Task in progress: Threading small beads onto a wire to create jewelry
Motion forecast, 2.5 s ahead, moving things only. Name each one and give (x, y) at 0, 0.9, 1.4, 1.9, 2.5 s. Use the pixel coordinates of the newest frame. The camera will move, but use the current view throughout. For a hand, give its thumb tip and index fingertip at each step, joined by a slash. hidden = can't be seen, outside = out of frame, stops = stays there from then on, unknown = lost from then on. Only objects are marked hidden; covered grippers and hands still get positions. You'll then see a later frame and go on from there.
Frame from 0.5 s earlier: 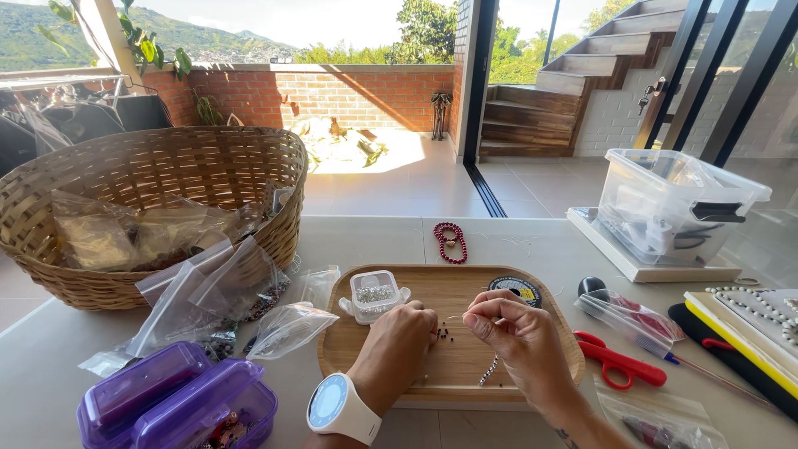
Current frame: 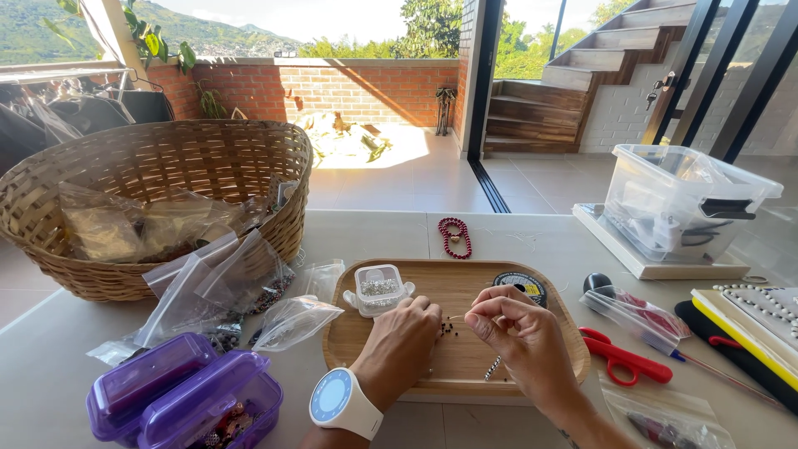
left hand: (421, 331)/(427, 333) (418, 334)/(429, 332) (445, 304)/(444, 318) (450, 307)/(451, 321) (451, 307)/(449, 322)

